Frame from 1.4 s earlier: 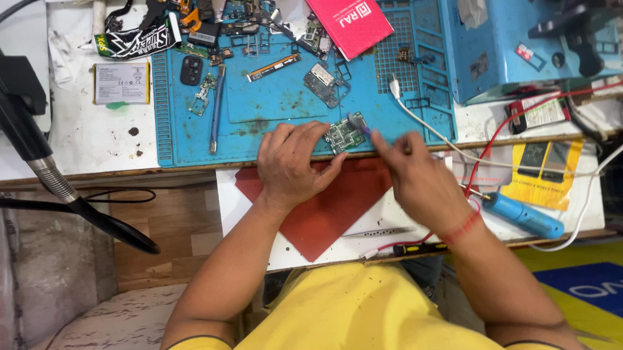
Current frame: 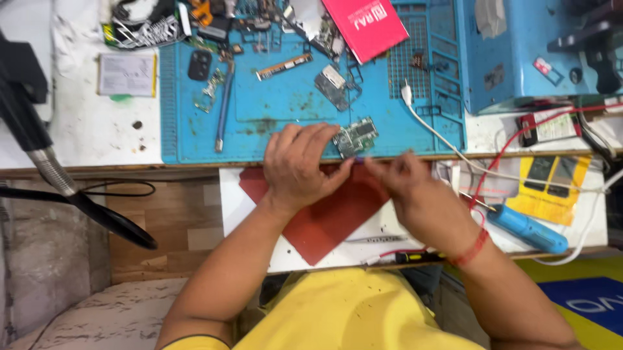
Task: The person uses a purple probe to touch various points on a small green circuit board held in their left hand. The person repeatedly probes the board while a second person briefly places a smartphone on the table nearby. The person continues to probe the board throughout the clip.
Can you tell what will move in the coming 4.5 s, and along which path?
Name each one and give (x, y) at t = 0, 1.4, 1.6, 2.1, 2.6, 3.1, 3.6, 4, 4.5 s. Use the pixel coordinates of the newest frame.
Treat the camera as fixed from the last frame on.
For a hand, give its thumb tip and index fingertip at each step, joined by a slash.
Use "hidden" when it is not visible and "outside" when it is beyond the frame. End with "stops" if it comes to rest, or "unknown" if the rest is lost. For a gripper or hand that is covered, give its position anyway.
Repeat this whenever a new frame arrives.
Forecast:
purple toothbrush-like probe: (357, 158) (359, 159) (350, 141) (356, 151) (373, 141) (366, 126) (379, 138) (357, 156) (364, 145)
right hand: (392, 191)/(366, 161) (400, 185)/(371, 153) (389, 179)/(362, 146) (385, 185)/(366, 154) (393, 174)/(380, 145) (399, 167)/(380, 134) (405, 177)/(389, 145) (388, 192)/(366, 160) (392, 178)/(370, 149)

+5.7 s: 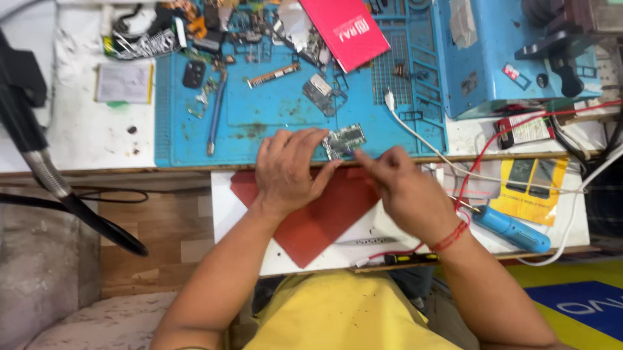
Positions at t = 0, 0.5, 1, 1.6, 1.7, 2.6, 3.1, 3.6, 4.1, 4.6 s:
purple toothbrush-like probe: (350, 152) (347, 162) (341, 166) (370, 139) (354, 154) (360, 140) (362, 138) (351, 154) (337, 149) (352, 163)
right hand: (374, 183)/(356, 154) (378, 187)/(357, 163) (384, 193)/(346, 166) (400, 174)/(379, 144) (385, 190)/(361, 158) (382, 175)/(368, 143) (381, 171)/(370, 140) (376, 187)/(358, 154) (371, 184)/(348, 153) (389, 195)/(358, 163)

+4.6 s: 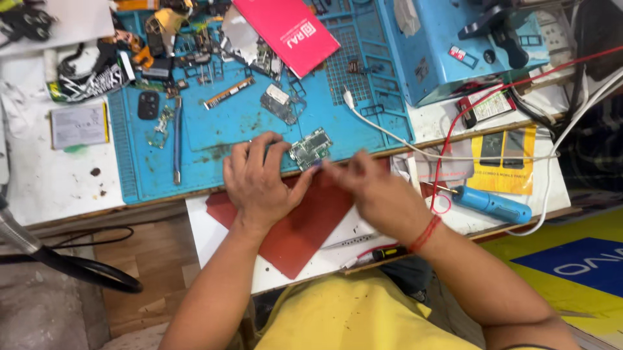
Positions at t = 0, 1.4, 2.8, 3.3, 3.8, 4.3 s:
purple toothbrush-like probe: (317, 163) (324, 146) (324, 146) (324, 158) (309, 161) (311, 161)
right hand: (359, 189)/(323, 163) (354, 187)/(324, 154) (353, 186)/(324, 160) (356, 190)/(329, 162) (340, 187)/(318, 162) (345, 187)/(320, 163)

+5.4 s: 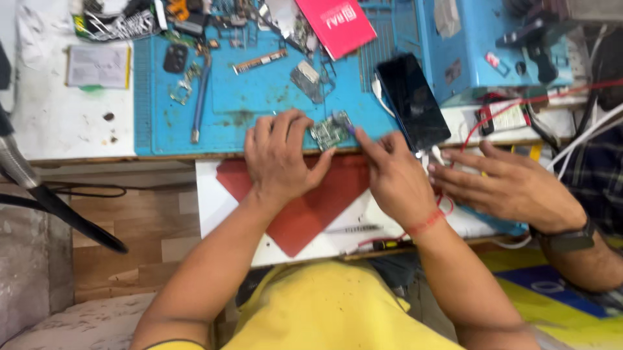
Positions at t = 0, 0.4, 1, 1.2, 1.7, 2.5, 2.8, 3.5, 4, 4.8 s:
purple toothbrush-like probe: (349, 126) (330, 150) (350, 109) (336, 126) (335, 142) (352, 125) (340, 147) (350, 128) (350, 141) (325, 153)
right hand: (370, 164)/(354, 133) (363, 177)/(344, 146) (367, 157)/(352, 126) (359, 161)/(341, 134) (363, 163)/(338, 136) (380, 165)/(357, 136) (375, 170)/(351, 143) (375, 167)/(355, 137) (380, 167)/(359, 134) (367, 177)/(335, 145)

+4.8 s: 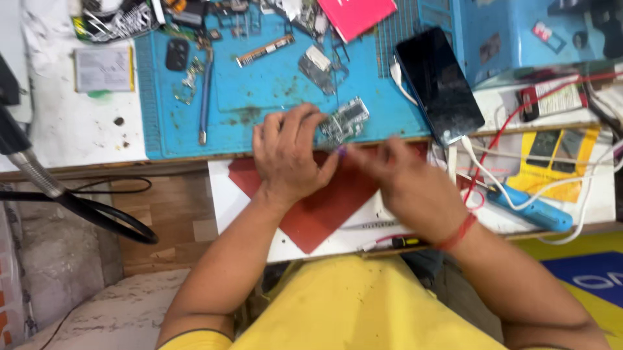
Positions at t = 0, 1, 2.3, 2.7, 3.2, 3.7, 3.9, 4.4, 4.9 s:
purple toothbrush-like probe: (342, 149) (350, 132) (376, 101) (376, 101) (358, 107) (372, 105) (372, 104) (376, 108) (369, 111)
right hand: (387, 173)/(352, 140) (378, 158)/(360, 127) (403, 149)/(382, 114) (409, 150)/(380, 116) (383, 150)/(370, 114) (396, 143)/(377, 112) (393, 149)/(373, 117) (394, 149)/(380, 118) (395, 148)/(376, 114)

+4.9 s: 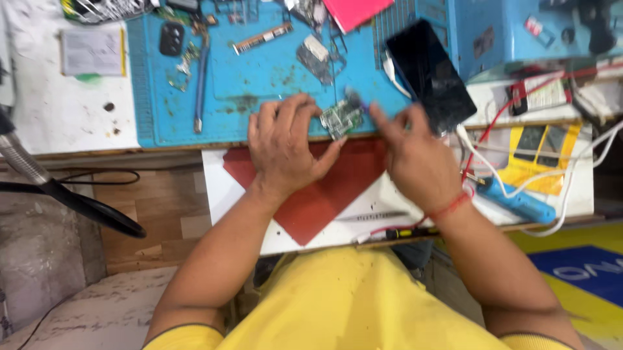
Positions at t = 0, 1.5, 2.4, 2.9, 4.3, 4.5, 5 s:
small green circuit board: (342, 118) (319, 128) (339, 121) (333, 123) (345, 120) stops
purple toothbrush-like probe: (363, 106) (350, 119) (335, 147) (336, 146) (335, 119) (338, 126) (346, 134)
left hand: (341, 142)/(317, 114) (337, 135)/(312, 108) (332, 145)/(323, 100) (331, 141)/(320, 101) (342, 148)/(313, 119) (339, 143)/(307, 114) (342, 139)/(311, 114)
right hand: (388, 143)/(370, 110) (380, 155)/(359, 121) (381, 179)/(350, 147) (379, 168)/(348, 139) (371, 156)/(347, 125) (371, 163)/(346, 135) (383, 153)/(358, 124)

